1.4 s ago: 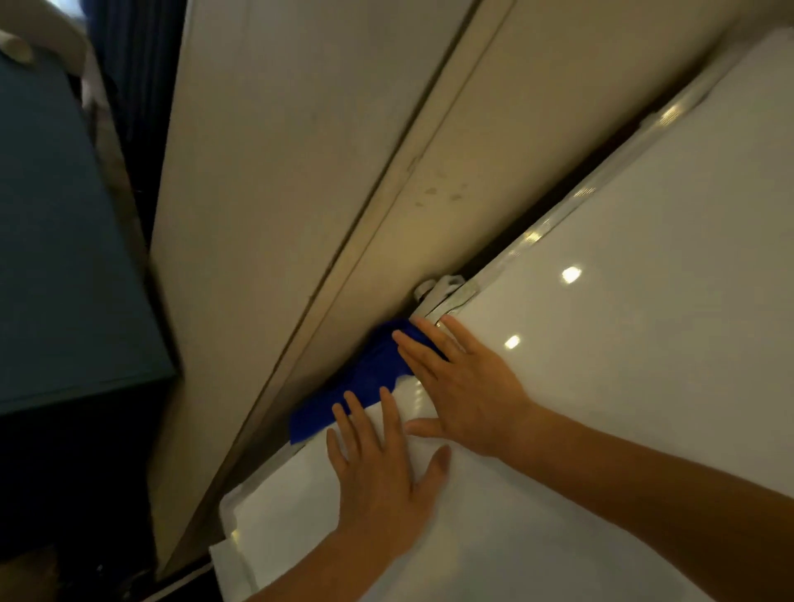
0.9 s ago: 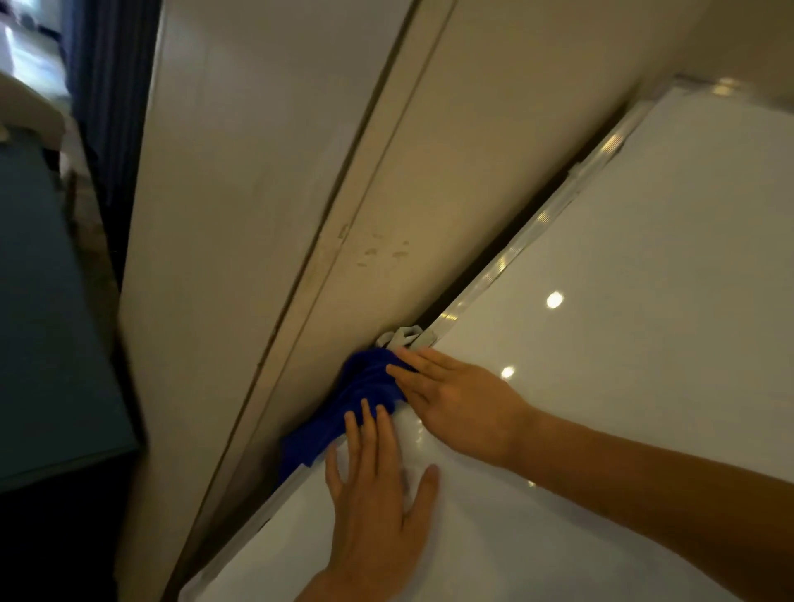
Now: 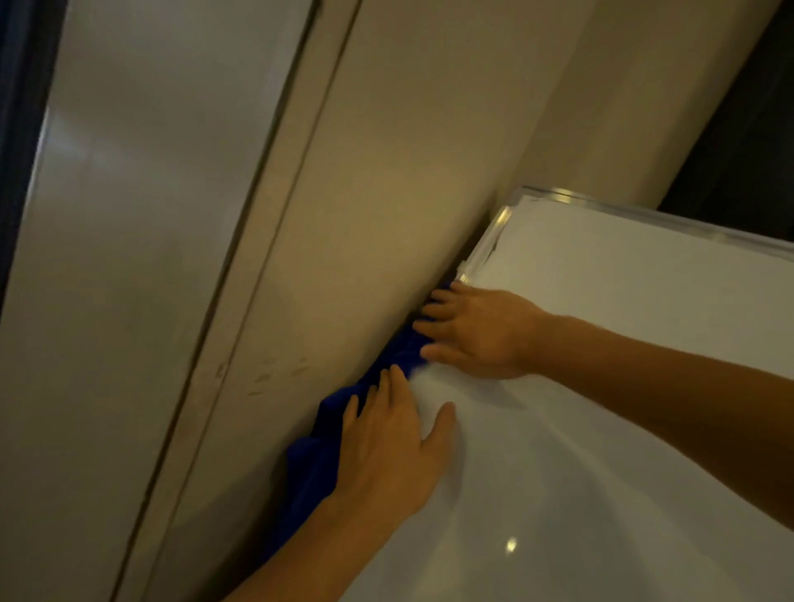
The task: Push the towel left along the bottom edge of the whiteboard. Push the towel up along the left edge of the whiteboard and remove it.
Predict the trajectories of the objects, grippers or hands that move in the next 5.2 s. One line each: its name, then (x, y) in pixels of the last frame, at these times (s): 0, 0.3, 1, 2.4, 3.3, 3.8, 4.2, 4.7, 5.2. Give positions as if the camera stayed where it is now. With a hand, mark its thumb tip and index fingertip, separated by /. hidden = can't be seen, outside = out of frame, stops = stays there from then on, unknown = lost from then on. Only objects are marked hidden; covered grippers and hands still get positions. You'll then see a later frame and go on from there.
blue towel: (360, 392) (388, 362) (383, 372) (526, 191) outside (616, 154) (610, 175) (631, 205) (740, 243)
left hand: (446, 400)/(388, 356) (413, 425)/(378, 370) (426, 451)/(389, 379) (602, 225)/(554, 189) outside (649, 63)/(646, 65) (675, 147)/(674, 149) (642, 223)/(633, 226) (787, 299)/(779, 224)
right hand: (424, 346)/(419, 327) (447, 339)/(431, 305) (420, 390)/(400, 345) (576, 230)/(584, 180) outside outside (657, 180)/(651, 173) (638, 218)/(638, 197) (743, 312)/(784, 241)

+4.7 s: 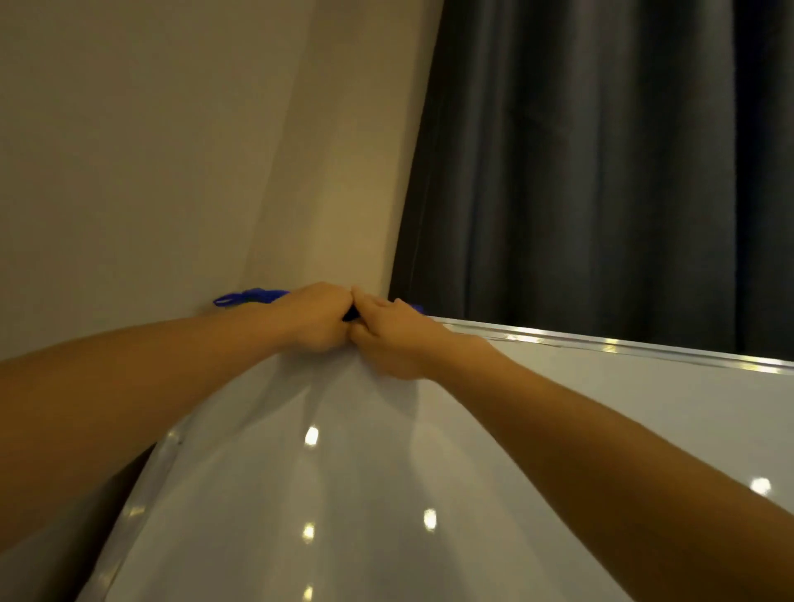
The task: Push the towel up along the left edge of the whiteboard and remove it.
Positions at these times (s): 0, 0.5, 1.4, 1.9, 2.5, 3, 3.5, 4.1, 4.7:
blue towel: (345, 310) (428, 329) (663, 364) outside outside outside outside outside hidden
left hand: (359, 323)/(356, 326) (468, 367)/(448, 307) (779, 420)/(703, 343) outside outside outside outside outside outside
right hand: (348, 325)/(348, 302) (444, 390)/(452, 322) (759, 436)/(721, 354) outside outside outside outside outside unknown

